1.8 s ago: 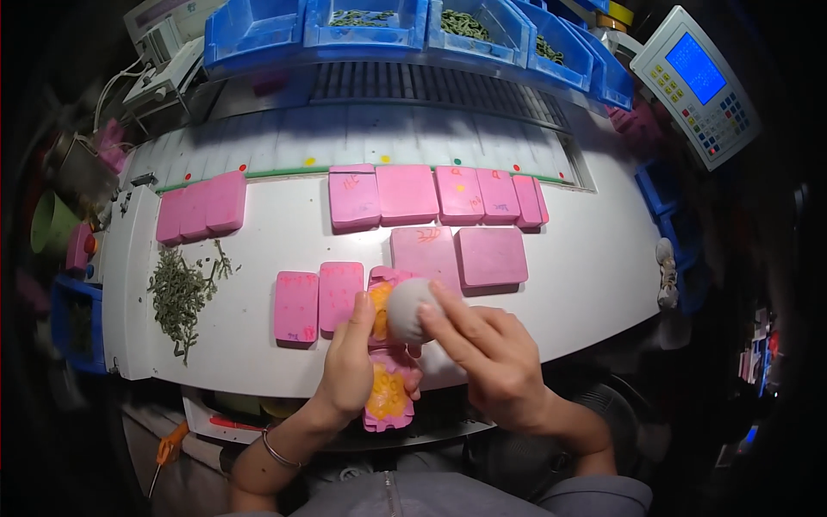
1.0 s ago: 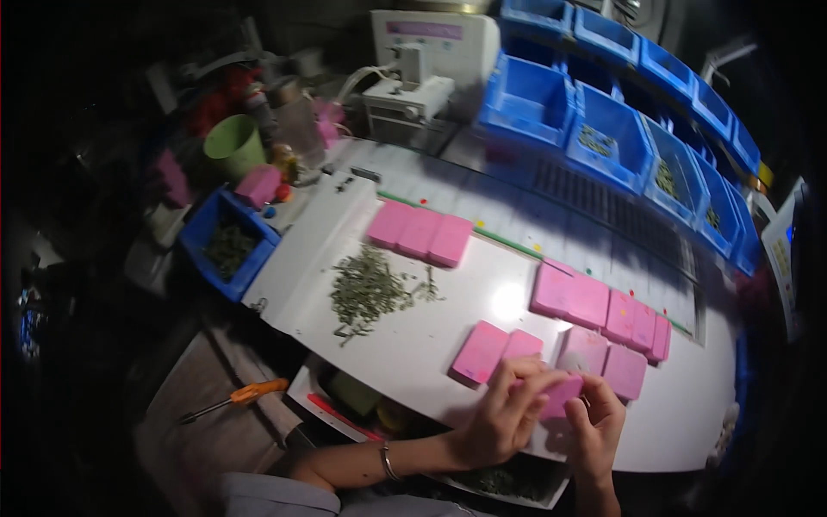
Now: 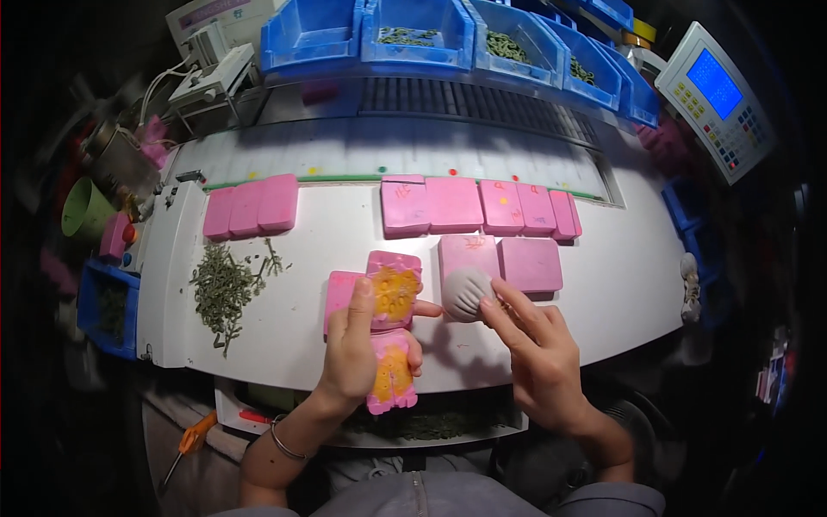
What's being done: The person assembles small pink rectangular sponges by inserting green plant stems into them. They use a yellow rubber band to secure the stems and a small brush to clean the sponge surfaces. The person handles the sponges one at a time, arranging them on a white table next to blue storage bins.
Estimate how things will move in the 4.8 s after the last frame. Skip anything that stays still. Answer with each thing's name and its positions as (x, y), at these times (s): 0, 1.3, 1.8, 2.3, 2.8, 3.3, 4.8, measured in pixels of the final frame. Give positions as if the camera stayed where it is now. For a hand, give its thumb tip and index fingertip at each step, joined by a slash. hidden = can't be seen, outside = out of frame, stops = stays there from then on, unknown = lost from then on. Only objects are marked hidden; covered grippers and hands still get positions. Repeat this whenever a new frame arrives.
grey cloth powder pouch tied with yellow rubber bands: (476, 297) (440, 293) (506, 299) (470, 284) (426, 313) (470, 297) (470, 325)
pink two-part block with large yellow cavity: (392, 332) (412, 354) (438, 341) (398, 341) (403, 346) (410, 320) (424, 351)
left hand: (357, 274)/(429, 308) (392, 286)/(442, 321) (403, 328)/(440, 277) (370, 291)/(410, 286) (374, 284)/(407, 267) (366, 301)/(411, 276) (413, 353)/(419, 324)
right hand: (520, 358)/(487, 301) (489, 350)/(446, 300) (459, 294)/(428, 328) (488, 339)/(476, 281) (464, 354)/(430, 309) (469, 356)/(462, 300) (432, 398)/(419, 339)

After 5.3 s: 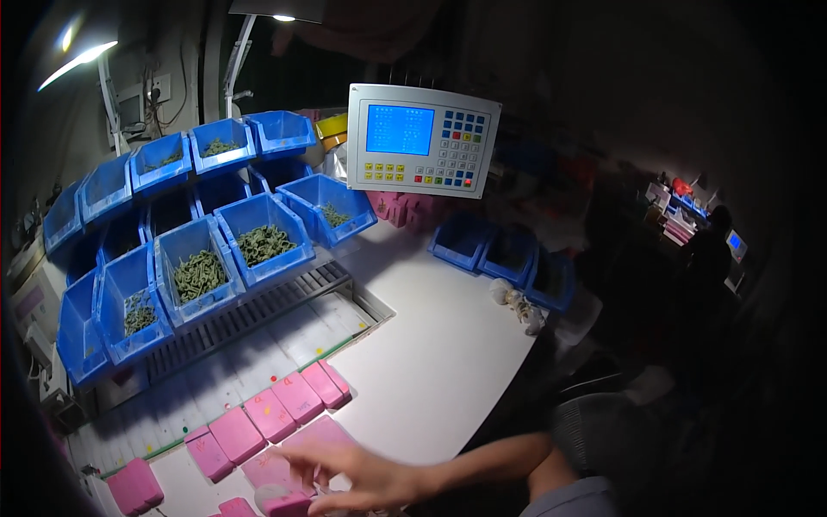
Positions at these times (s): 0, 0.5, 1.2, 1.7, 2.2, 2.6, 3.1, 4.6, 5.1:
pink two-part block with large yellow cavity: (289, 507) hidden hidden hidden hidden hidden (141, 497) hidden hidden
pink two-part block with forked yellow cavity: (238, 509) (238, 509) (238, 509) (238, 509) (238, 509) (238, 509) (238, 509) outside outside
left hand: outside/(297, 501) (198, 516)/(222, 501) (210, 510)/(228, 495) (209, 509)/(227, 493) (212, 511)/(231, 495) (212, 511)/(231, 497) (128, 504)/(134, 487) outside outside
right hand: (312, 505)/(271, 447) (467, 153)/(491, 142) (465, 155)/(479, 146) (465, 157)/(481, 148) (466, 154)/(479, 148) (466, 150)/(477, 150) (461, 158)/(466, 156) outside outside

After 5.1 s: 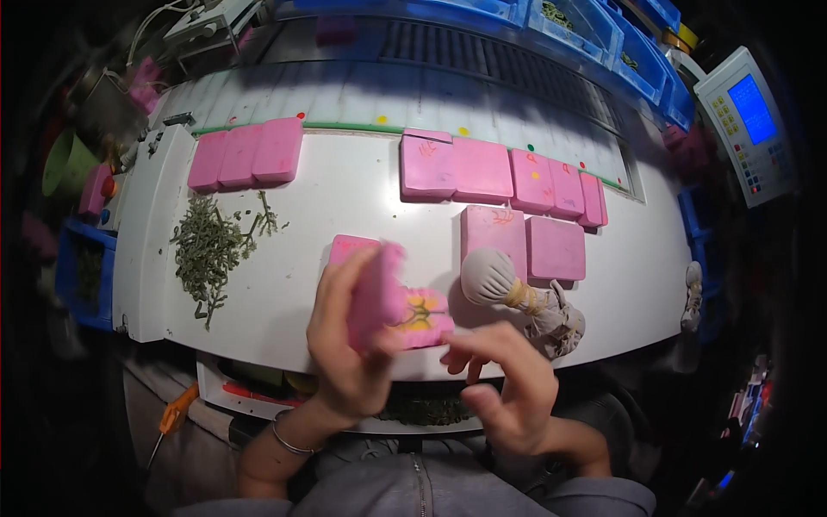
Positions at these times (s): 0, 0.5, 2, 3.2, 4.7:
grey cloth powder pouch tied with yellow rubber bands: (525, 297) (525, 297) (525, 297) (525, 297) (481, 268)
pink two-part block with forked yellow cavity: (394, 308) (415, 337) (399, 348) (375, 387) (398, 306)
green looped stem piece: (419, 311) (424, 295) (442, 327) (396, 353) hidden
left hand: (394, 351)/(380, 253) (384, 266)/(451, 306) (376, 274)/(434, 312) (403, 359)/(404, 347) (366, 237)/(428, 279)
right hand: (448, 389)/(451, 334) (406, 427)/(400, 403) (473, 298)/(471, 305) (450, 368)/(451, 362) (494, 322)/(487, 266)

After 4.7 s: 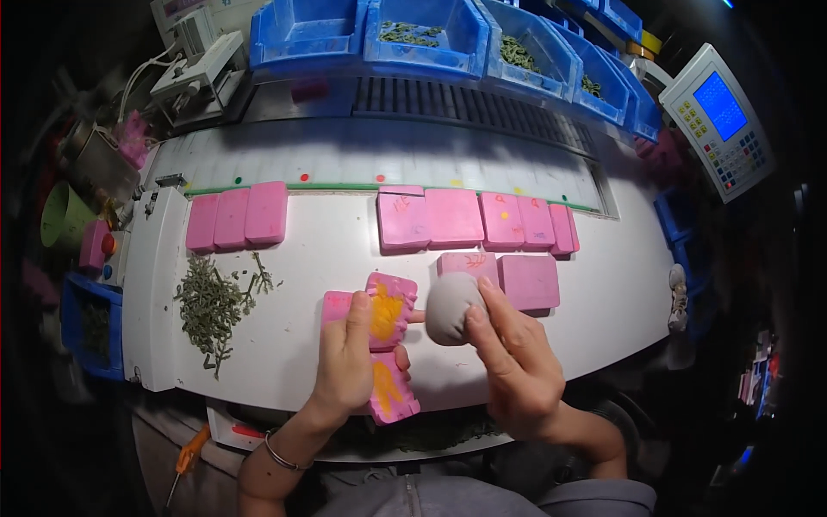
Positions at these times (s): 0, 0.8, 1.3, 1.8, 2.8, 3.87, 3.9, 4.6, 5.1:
grey cloth powder pouch tied with yellow rubber bands: (459, 310) (425, 335) (462, 327) (425, 345) (401, 392) (529, 396) stops
pink two-part block with forked yellow cavity: (389, 346) (415, 378) (425, 400) (417, 407) (370, 365) (410, 360) (410, 360) (403, 375) (338, 328)
left hand: (355, 291)/(414, 321) (369, 299)/(423, 329) (377, 333)/(418, 314) (366, 306)/(409, 297) (321, 306)/(383, 289) (416, 375)/(397, 329) (419, 376)/(400, 330) (388, 379)/(384, 349) (314, 290)/(375, 322)
right hand: (475, 355)/(462, 311) (472, 362)/(438, 324) (490, 356)/(469, 300) (460, 376)/(434, 339) (447, 417)/(409, 385) (425, 360)/(425, 330) (426, 361)/(425, 331) (406, 395)/(418, 313) (413, 377)/(483, 275)

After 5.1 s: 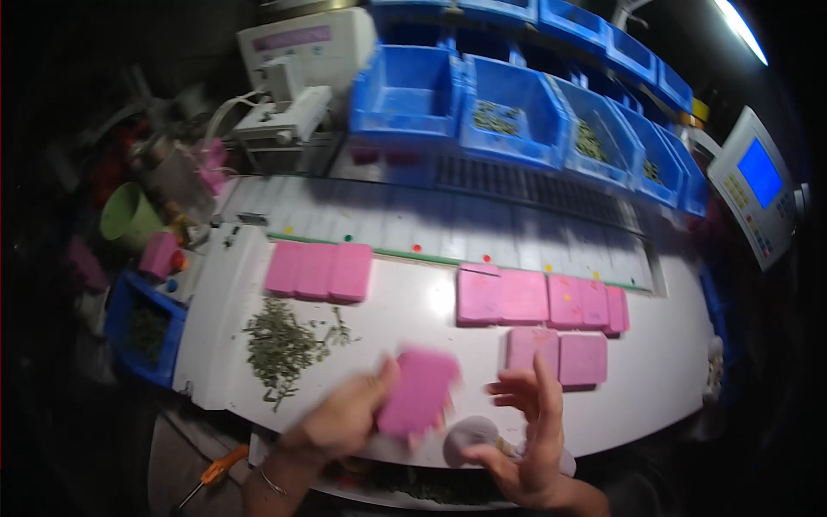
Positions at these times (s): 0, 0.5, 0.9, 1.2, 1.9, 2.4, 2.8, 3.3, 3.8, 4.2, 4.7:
grey cloth powder pouch tied with yellow rubber bands: (498, 447) (507, 431) (551, 358) (563, 369) stops
pink two-part block with forked yellow cavity: (417, 393) (271, 181) (285, 195) stops
pink two-part block with small round yellow cavity: (414, 386) (414, 386) (414, 386) (454, 407) (445, 409) (443, 420) (454, 397) (410, 439) (428, 451) (441, 460) (456, 469)
green branched stem piece: hidden hidden hidden hidden (436, 380) (444, 398) (452, 400) (467, 426) (468, 456) (475, 456) hidden
left hand: (389, 353)/(437, 387) (278, 179)/(259, 177) (428, 363)/(384, 330) (462, 421)/(450, 376) (409, 378)/(461, 380) (405, 392)/(436, 409) (430, 404)/(451, 381) (397, 394)/(422, 377) (444, 453)/(462, 444) (453, 453)/(471, 443) (466, 451)/(465, 443)
right hand: (465, 437)/(540, 357) (531, 451)/(519, 411) (566, 377)/(561, 334) (442, 440)/(477, 373) (454, 471)/(460, 456) (455, 428)/(456, 417) (459, 409)/(448, 413) (460, 440)/(468, 438) (481, 462)/(486, 450) (487, 461)/(490, 453) (487, 474)/(496, 449)

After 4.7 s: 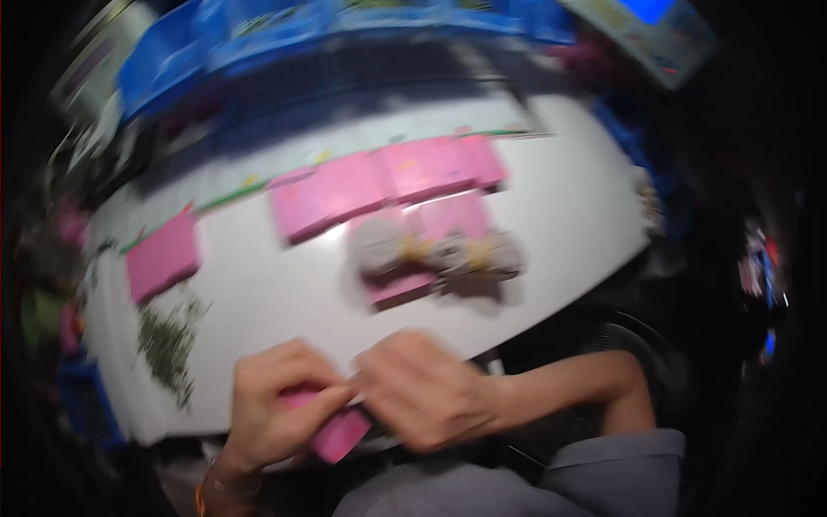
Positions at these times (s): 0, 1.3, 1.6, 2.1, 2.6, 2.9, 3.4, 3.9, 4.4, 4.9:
grey cloth powder pouch tied with yellow rubber bands: (433, 253) (433, 253) (366, 280) (326, 321) (348, 365) (342, 355) (395, 273) (395, 273) (376, 253) (410, 264)
pink two-part block with small round yellow cavity: (329, 420) (360, 381) (320, 360) (336, 358) (310, 339) (307, 340) (327, 346) (331, 344) (131, 256) (121, 202)
left hand: (346, 390)/(338, 382) (288, 330)/(370, 316) (241, 319)/(318, 307) (243, 310)/(328, 314) (216, 327)/(308, 300) (230, 329)/(291, 302) (271, 358)/(282, 313) (308, 363)/(287, 321) (99, 255)/(122, 241) (124, 207)/(110, 210)
right hand: (384, 409)/(369, 379) (437, 335)/(392, 307) (397, 314)/(348, 271) (360, 338)/(308, 322) (389, 379)/(338, 354) (395, 368)/(334, 346) (331, 356)/(319, 327) (326, 356)/(315, 329) (391, 295)/(371, 224) (455, 288)/(411, 233)

